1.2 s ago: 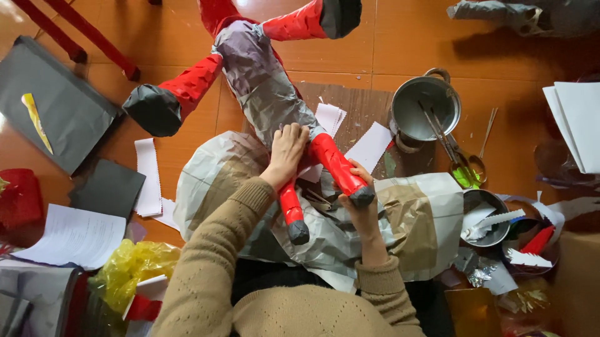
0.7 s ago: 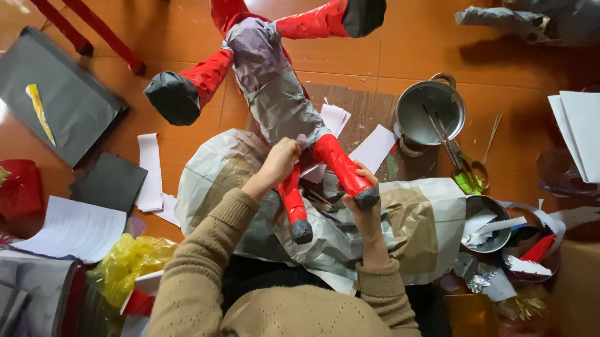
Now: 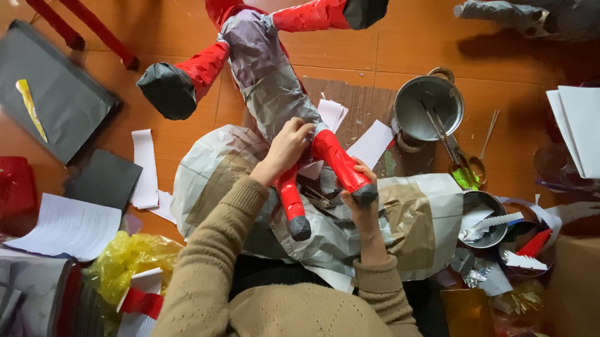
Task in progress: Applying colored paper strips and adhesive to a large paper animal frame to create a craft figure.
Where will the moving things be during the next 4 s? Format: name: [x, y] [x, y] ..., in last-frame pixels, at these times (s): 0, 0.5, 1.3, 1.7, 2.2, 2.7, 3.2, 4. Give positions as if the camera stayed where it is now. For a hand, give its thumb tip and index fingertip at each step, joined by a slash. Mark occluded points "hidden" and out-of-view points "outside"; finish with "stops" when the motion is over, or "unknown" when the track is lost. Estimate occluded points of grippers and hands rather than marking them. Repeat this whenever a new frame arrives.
red and gray paper horse: [270, 84] [272, 84] [268, 83] [266, 81] [260, 82] [241, 65] [197, 127] [273, 124]
left hand: [305, 142]/[309, 130] [295, 160]/[294, 159] [298, 149]/[298, 150] [296, 152]/[301, 127] [291, 148]/[300, 112] [155, 80]/[137, 61] [148, 170]/[145, 151] [134, 94]/[132, 86]
right hand: [341, 194]/[356, 167] [342, 196]/[357, 169] [340, 195]/[355, 168] [340, 194]/[356, 167] [337, 194]/[352, 166] [341, 121]/[348, 66] [355, 154]/[336, 85] [419, 148]/[417, 120]

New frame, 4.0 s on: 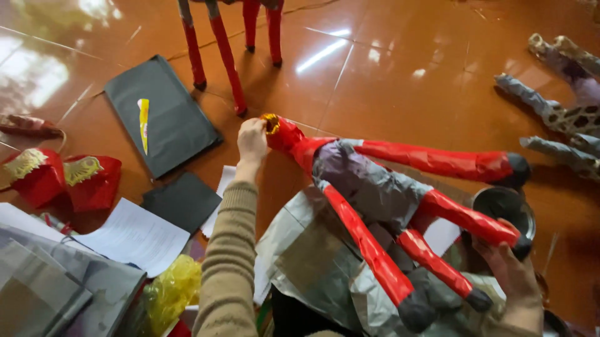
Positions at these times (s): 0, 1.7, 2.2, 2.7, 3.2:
left hand: [264, 130]/[266, 125] [263, 112]/[262, 108] [264, 121]/[264, 119] [268, 125]/[263, 108] [264, 118]/[266, 93]

